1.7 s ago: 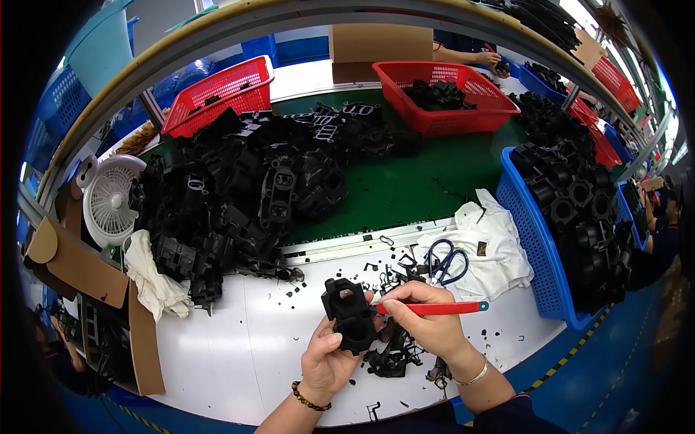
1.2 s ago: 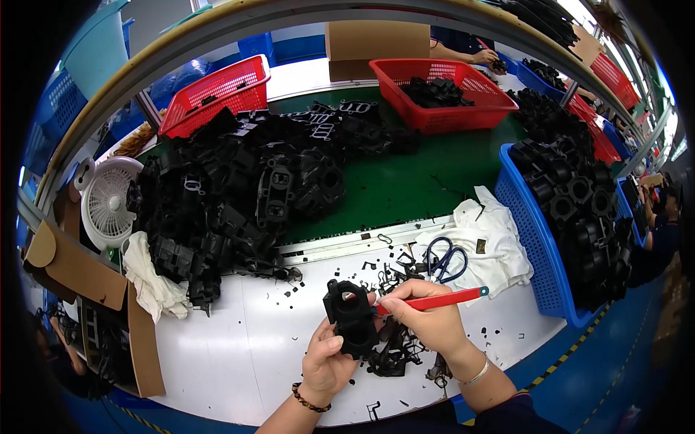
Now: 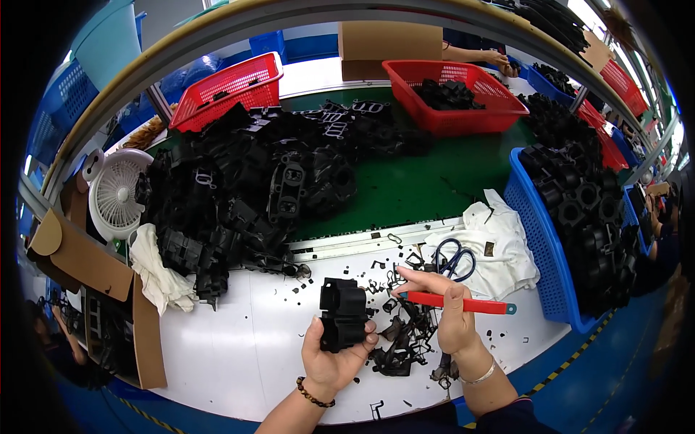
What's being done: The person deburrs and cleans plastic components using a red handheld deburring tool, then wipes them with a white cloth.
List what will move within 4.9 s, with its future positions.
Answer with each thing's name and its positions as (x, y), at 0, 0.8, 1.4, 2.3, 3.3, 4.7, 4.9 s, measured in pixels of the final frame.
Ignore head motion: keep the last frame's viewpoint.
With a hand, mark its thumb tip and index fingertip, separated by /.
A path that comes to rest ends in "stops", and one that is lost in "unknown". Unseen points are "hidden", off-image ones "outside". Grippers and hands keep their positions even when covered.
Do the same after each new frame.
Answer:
black plastic two-hole housing: (343, 315) (357, 317) (361, 320) (350, 324) (350, 315) (360, 310) (366, 322)
red deburring knife: (456, 304) (434, 328) (434, 325) (462, 299) (433, 322) (417, 355) (431, 319)
left hand: (322, 321)/(357, 294) (325, 313)/(367, 301) (335, 319)/(368, 312) (321, 319)/(369, 307) (362, 326)/(335, 299) (340, 316)/(351, 295) (349, 330)/(359, 295)
right hand: (456, 283)/(405, 268) (385, 326)/(384, 317) (381, 330)/(382, 322) (439, 271)/(445, 266) (385, 314)/(387, 313) (390, 315)/(393, 310) (411, 284)/(415, 280)

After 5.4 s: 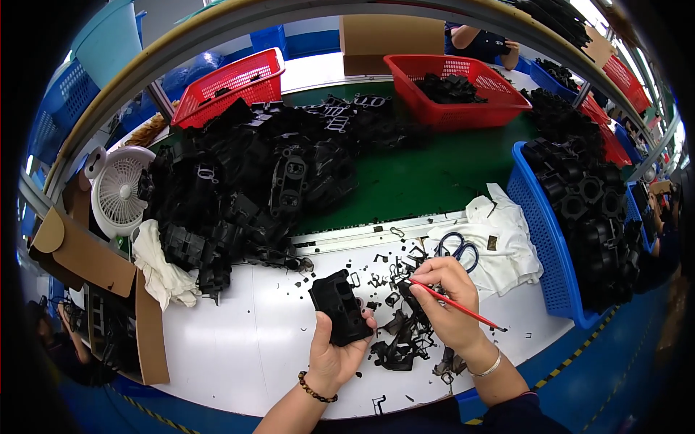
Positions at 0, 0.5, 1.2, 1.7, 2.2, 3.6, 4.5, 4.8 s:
black plastic two-hole housing: (340, 308) (350, 313) (347, 311) (345, 318) (334, 324) (386, 317) stops
red deburring knife: (457, 306) (432, 327) (417, 347) (434, 353) (450, 309) (454, 298) stops
left hand: (310, 310)/(353, 295) (323, 302)/(357, 279) (327, 304)/(349, 279) (318, 304)/(347, 277) (311, 308)/(347, 280) (380, 334)/(349, 297) stops
right hand: (413, 290)/(418, 285) (380, 342)/(381, 336) (374, 350)/(377, 342) (399, 315)/(405, 310) (414, 294)/(419, 287) (419, 295)/(417, 282) (417, 293)/(422, 285) (417, 293)/(427, 288)

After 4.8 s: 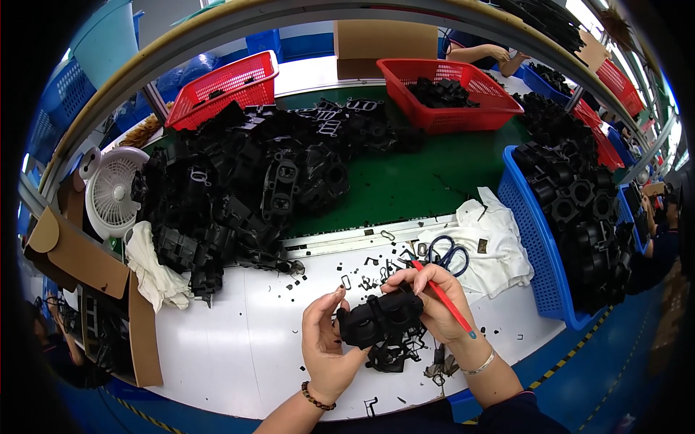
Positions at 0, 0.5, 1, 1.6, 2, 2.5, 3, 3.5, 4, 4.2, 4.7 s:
black plastic two-hole housing: (380, 318) (367, 316) (659, 207) (652, 236) (626, 239) (617, 228) (613, 233) (610, 238) (612, 237) (612, 237) hidden
red deburring knife: (443, 297) (412, 312) (646, 222) (649, 247) (638, 240) (626, 233) (619, 240) (616, 244) (621, 250) (636, 254) (560, 340)
left hand: (374, 337)/(337, 295) (343, 326)/(332, 295) (335, 318)/(329, 292) (334, 302)/(327, 285) (332, 292)/(327, 280) (331, 295)/(327, 285) (330, 298)/(328, 289) (337, 302)/(334, 293) (342, 303)/(339, 293) (347, 304)/(345, 294) (380, 310)/(354, 277)
right hand: (408, 295)/(418, 290) (377, 326)/(369, 281) (640, 197)/(656, 199) (645, 230)/(650, 243) (623, 231)/(620, 237) (619, 223)/(616, 226) (610, 229)/(608, 234) (608, 231)/(606, 240) (615, 235)/(610, 238) (634, 238)/(629, 240) (527, 342)/(539, 315)

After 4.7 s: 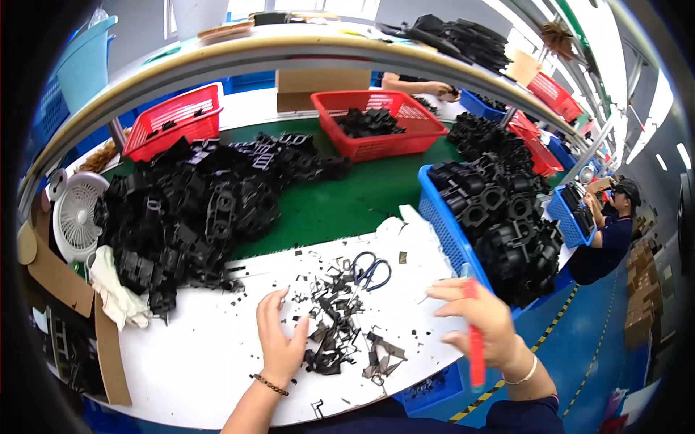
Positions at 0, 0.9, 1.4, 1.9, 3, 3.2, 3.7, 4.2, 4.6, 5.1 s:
red deburring knife: (475, 331) (398, 267) (426, 256) (415, 270) (397, 302) (436, 267) (418, 268) (405, 259) stops
dark blue scissors: (368, 272) (379, 270) (419, 242) (414, 232) (414, 232) (414, 232) (414, 232) hidden hidden hidden
white cloth: (413, 252) (413, 252) (395, 259) (396, 257) (406, 259) (405, 265) (407, 252) (414, 258) stops
heap of black plastic trimmings: (336, 325) (336, 325) (336, 325) (336, 325) (336, 325) (336, 325) (351, 342) (337, 336) (333, 352) (318, 343)
left hand: (312, 324)/(285, 295) (353, 360)/(313, 298) (373, 293)/(354, 265) (337, 298)/(341, 284) (340, 303)/(342, 294) (346, 301)/(342, 278) (366, 319)/(361, 317) (317, 309)/(280, 267) (337, 390)/(315, 332) (304, 360)/(295, 332)
right hand: (440, 335)/(449, 311) (399, 265)/(395, 262) (426, 257)/(428, 253) (406, 261)/(410, 265) (375, 302)/(400, 297) (420, 255)/(428, 258) (415, 265)/(415, 260) (298, 277)/(296, 242) (337, 356)/(319, 322) (320, 375)/(330, 314)

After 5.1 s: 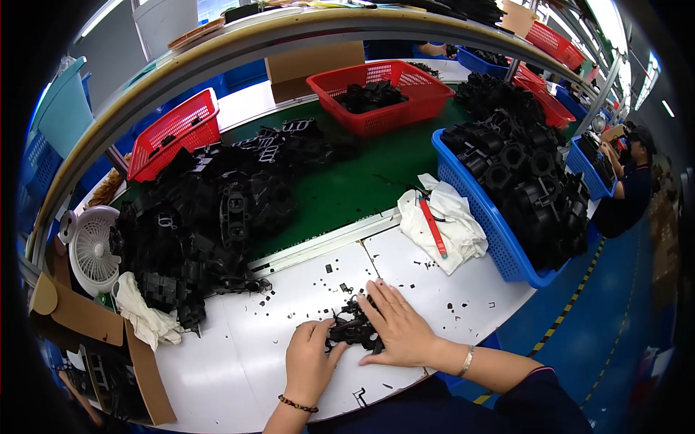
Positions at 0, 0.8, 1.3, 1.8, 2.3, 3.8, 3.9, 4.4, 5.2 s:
heap of black plastic trimmings: (354, 328) (380, 306) hidden hidden hidden (465, 342) (510, 336) (501, 333) hidden
left hand: (342, 347)/(329, 320) (358, 399)/(357, 388) (319, 349)/(316, 345) (339, 327)/(333, 316) (343, 336)/(340, 334) (384, 350)/(393, 329) (368, 339)/(376, 321) (342, 323)/(345, 307) (390, 310)/(389, 300)
right hand: (359, 360)/(363, 296) (378, 324)/(361, 304) (329, 315)/(316, 301) (362, 342)/(354, 306) (339, 289)/(343, 280) (400, 295)/(405, 314) (447, 303)/(456, 322) (516, 324)/(513, 333) (450, 307)/(452, 300)

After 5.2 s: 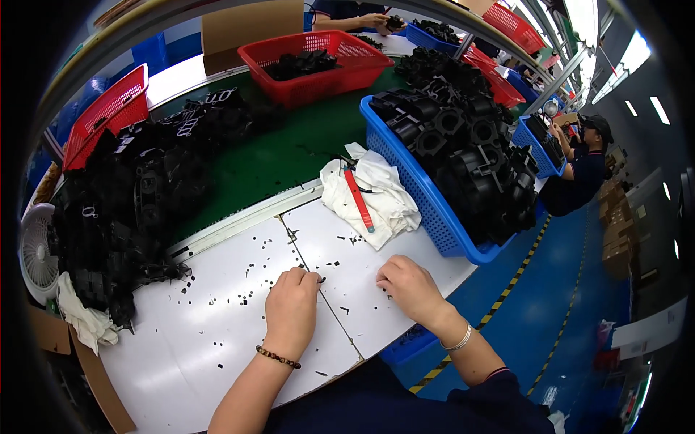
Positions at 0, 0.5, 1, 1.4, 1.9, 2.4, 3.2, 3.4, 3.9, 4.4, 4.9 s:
black plastic molded part: hidden hidden hidden hidden hidden hidden hidden hidden (54, 221) (63, 208) (108, 115)
left hand: (316, 289)/(314, 279) (347, 315)/(343, 311) (345, 262)/(344, 254) (343, 254)/(350, 244) (396, 321)/(400, 312) (353, 325)/(372, 306) (239, 270)/(238, 257) (240, 268)/(240, 255) (245, 275)/(244, 258) (237, 274)/(242, 264) (239, 275)/(241, 260)
right hand: (383, 283)/(385, 276) (393, 282)/(396, 279) (429, 280)/(433, 278) (429, 284)/(430, 279) (406, 299)/(396, 299) (466, 322)/(458, 322) (179, 221)/(120, 188) (157, 225)/(102, 180) (60, 227)/(40, 237) (70, 208)/(68, 215) (114, 116)/(100, 120)

